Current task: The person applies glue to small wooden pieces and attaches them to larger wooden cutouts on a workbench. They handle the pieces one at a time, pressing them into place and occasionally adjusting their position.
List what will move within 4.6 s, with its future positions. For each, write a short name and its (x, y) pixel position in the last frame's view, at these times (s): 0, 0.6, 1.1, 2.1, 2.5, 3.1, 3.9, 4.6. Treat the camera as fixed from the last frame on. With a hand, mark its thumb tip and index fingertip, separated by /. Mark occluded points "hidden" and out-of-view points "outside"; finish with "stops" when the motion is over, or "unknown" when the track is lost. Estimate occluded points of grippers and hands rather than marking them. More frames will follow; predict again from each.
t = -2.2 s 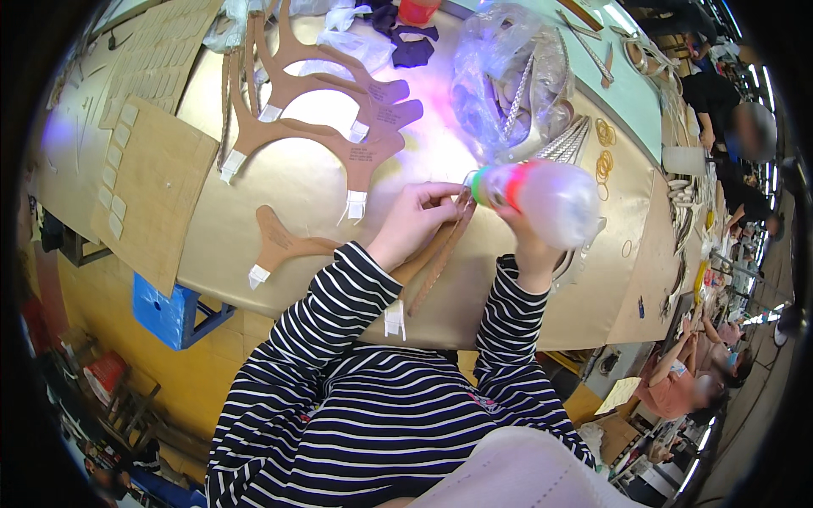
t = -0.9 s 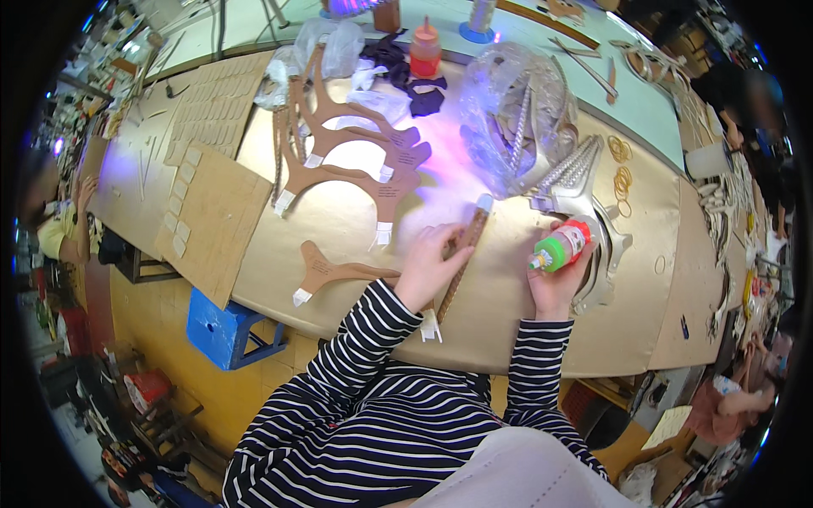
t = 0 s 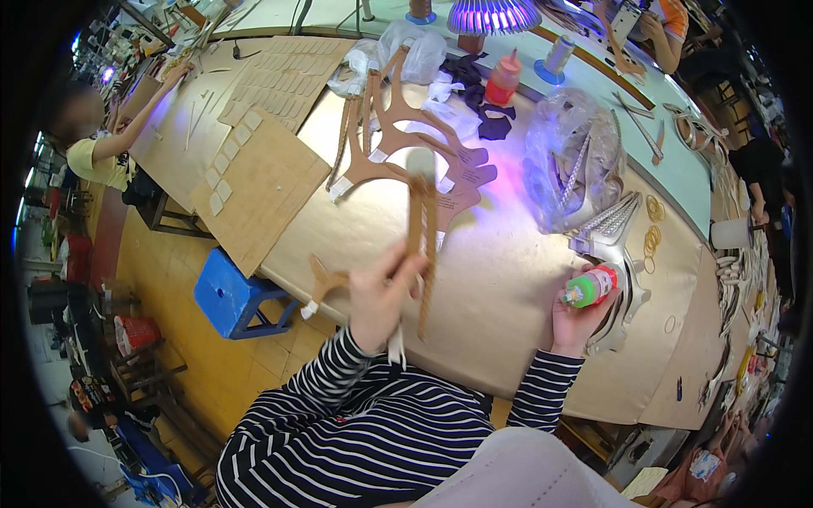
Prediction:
glue bottle with green cap and red label: (592, 286) (591, 285) (586, 295) (658, 318) (653, 307) (641, 298) (638, 299) (631, 297)
brown branched sandal strap piece: (413, 260) (401, 187) stops
brown branched sandal strap piece: hidden hidden hidden (575, 164) (576, 161) (607, 171) (555, 281) (582, 262)
left hand: (418, 260)/(422, 246) (406, 176)/(392, 155) (488, 303)/(503, 279) (582, 192)/(569, 159) (586, 190)/(572, 166) (608, 193)/(595, 191) (555, 286)/(571, 277) (590, 293)/(593, 265)
right hand: (616, 288)/(598, 266) (618, 289)/(600, 266) (620, 299)/(591, 272) (676, 333)/(663, 301) (671, 320)/(658, 289) (663, 306)/(645, 275) (661, 302)/(642, 273) (655, 307)/(634, 278)

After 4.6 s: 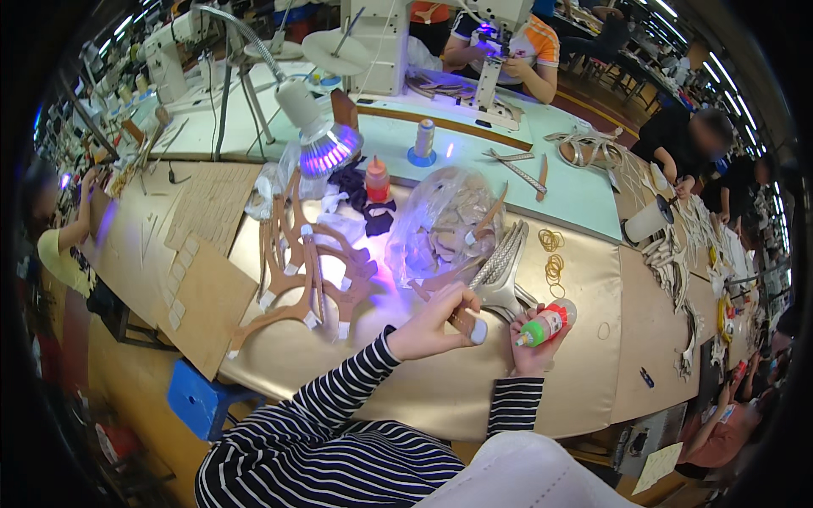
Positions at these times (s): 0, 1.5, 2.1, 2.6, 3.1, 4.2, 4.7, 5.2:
glue bottle with green cap and red label: (545, 325) (554, 331) (533, 335) (512, 326) (569, 330) (499, 336) stops
brown branched sandal strap piece: (460, 317) (419, 332) (392, 313) (388, 342) (439, 362) (415, 318) (456, 318) (425, 317)
left hand: (475, 340)/(471, 317) (401, 341)/(425, 342) (398, 288)/(414, 280) (387, 328)/(416, 328) (440, 327)/(478, 326) (420, 309)/(429, 296) (460, 302)/(457, 285) (424, 291)/(422, 280)
right hand: (572, 325)/(542, 308) (580, 338)/(554, 308) (573, 336)/(526, 308) (555, 331)/(503, 302) (596, 345)/(572, 304) (496, 332)/(520, 313) (444, 348)/(434, 330) (425, 320)/(410, 327)

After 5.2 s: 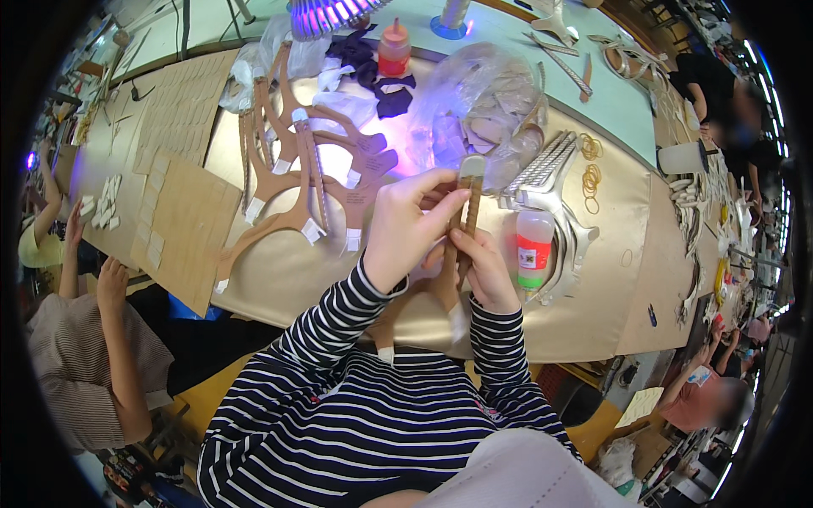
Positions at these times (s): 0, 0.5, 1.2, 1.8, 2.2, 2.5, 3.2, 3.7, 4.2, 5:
brown branched sandal strap piece: (460, 229) (465, 232) (451, 242) (449, 244) (448, 244) (449, 245) (452, 245) (460, 237) (465, 232) (451, 320)
left hand: (464, 197)/(458, 181) (451, 213)/(450, 206) (435, 229)/(435, 219) (433, 232)/(437, 221) (432, 229)/(440, 226) (435, 226)/(436, 223) (438, 229)/(438, 227) (452, 228)/(458, 215) (453, 223)/(459, 210) (432, 315)/(437, 319)
right hand: (458, 231)/(437, 237) (469, 221)/(474, 196) (451, 231)/(452, 222) (451, 234)/(450, 226) (448, 237)/(450, 228) (449, 233)/(452, 224) (452, 236)/(454, 227) (462, 229)/(461, 213) (479, 247)/(491, 217) (434, 289)/(431, 277)

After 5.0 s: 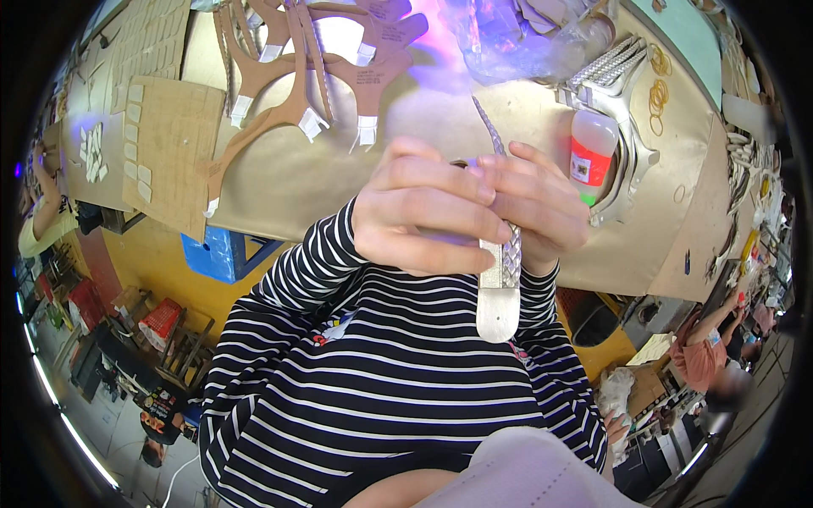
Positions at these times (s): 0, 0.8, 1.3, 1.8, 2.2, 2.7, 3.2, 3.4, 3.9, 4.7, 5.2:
brown branched sandal strap piece: (500, 254) (449, 155) (418, 135) (410, 125) (464, 59) (435, 14) (461, 39) (463, 38) (489, 4) (482, 15) (483, 14)
left hand: (474, 242)/(483, 254) (428, 157)/(434, 148) (400, 139)/(402, 129) (406, 119)/(397, 110) (468, 60)/(448, 47) (441, 13)/(422, 5) (456, 47)/(440, 31) (461, 48)/(442, 29) (474, 16)/(476, 4) (463, 24)/(462, 9) (466, 31)/(464, 11)
right hand: (478, 205)/(477, 189) (449, 122)/(437, 107) (428, 106)/(417, 89) (432, 94)/(419, 71) (491, 31)/(476, 2) outside (465, 7)/outside (465, 7)/outside outside (481, 20)/(485, 1) (482, 21)/outside

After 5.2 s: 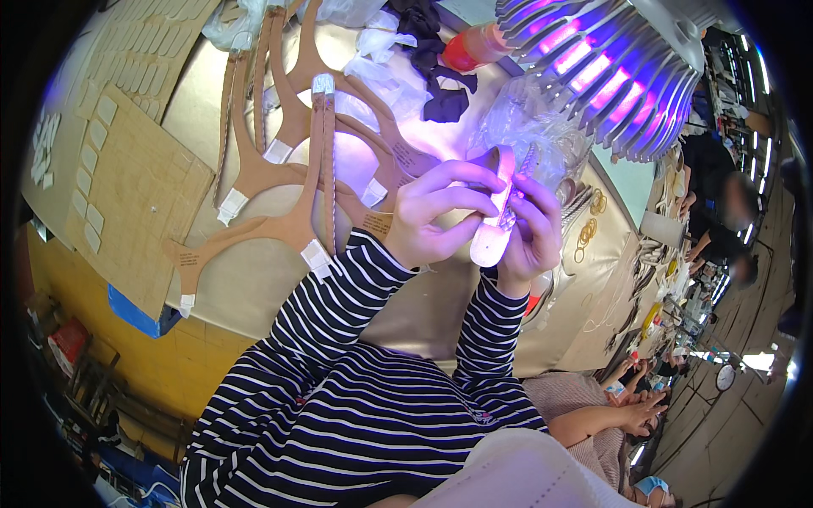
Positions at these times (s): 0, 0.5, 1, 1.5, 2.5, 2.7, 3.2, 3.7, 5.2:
brown branched sandal strap piece: (500, 207) (501, 213) (507, 227) (509, 234) (569, 236) (568, 236) (553, 229) (520, 269) (463, 413)
left hand: (480, 214)/(491, 206) (483, 225)/(497, 216) (490, 242)/(503, 231) (493, 251)/(507, 242) (568, 245)/(571, 226) (564, 247)/(570, 223) (553, 237)/(556, 215) (524, 278)/(527, 268) (479, 429)/(477, 429)
right hand: (493, 204)/(510, 194) (493, 211)/(508, 199) (499, 219)/(506, 211) (497, 226)/(506, 223) (572, 249)/(578, 230) (571, 251)/(574, 229) (560, 244)/(558, 226) (594, 250)/(587, 224) (423, 217)/(420, 192)

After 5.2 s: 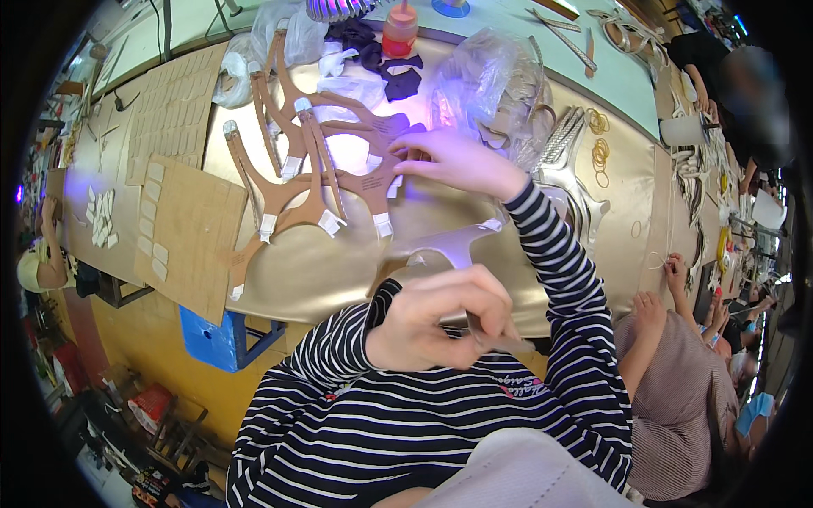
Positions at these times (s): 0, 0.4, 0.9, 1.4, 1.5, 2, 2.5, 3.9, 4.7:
glue bottle with green cap and red label: (543, 211) (543, 211) (571, 227) (623, 332) (622, 331) (613, 328) (616, 326) (628, 302) (610, 324)
brown branched sandal strap piece: (464, 317) (468, 331) (517, 281) (542, 286) stops
left hand: (494, 342)/(482, 332) (469, 324)/(485, 311) (530, 259)/(536, 258) (556, 271)/(554, 267) (554, 271)/(551, 266) (553, 270)/(548, 263) stops
right hand: (407, 171)/(402, 155) (482, 189)/(478, 166) (555, 233)/(573, 224) (590, 343)/(631, 294) (590, 338)/(624, 292) (550, 324)/(611, 288) (557, 321)/(612, 283) (589, 296)/(629, 264) (566, 327)/(611, 283)

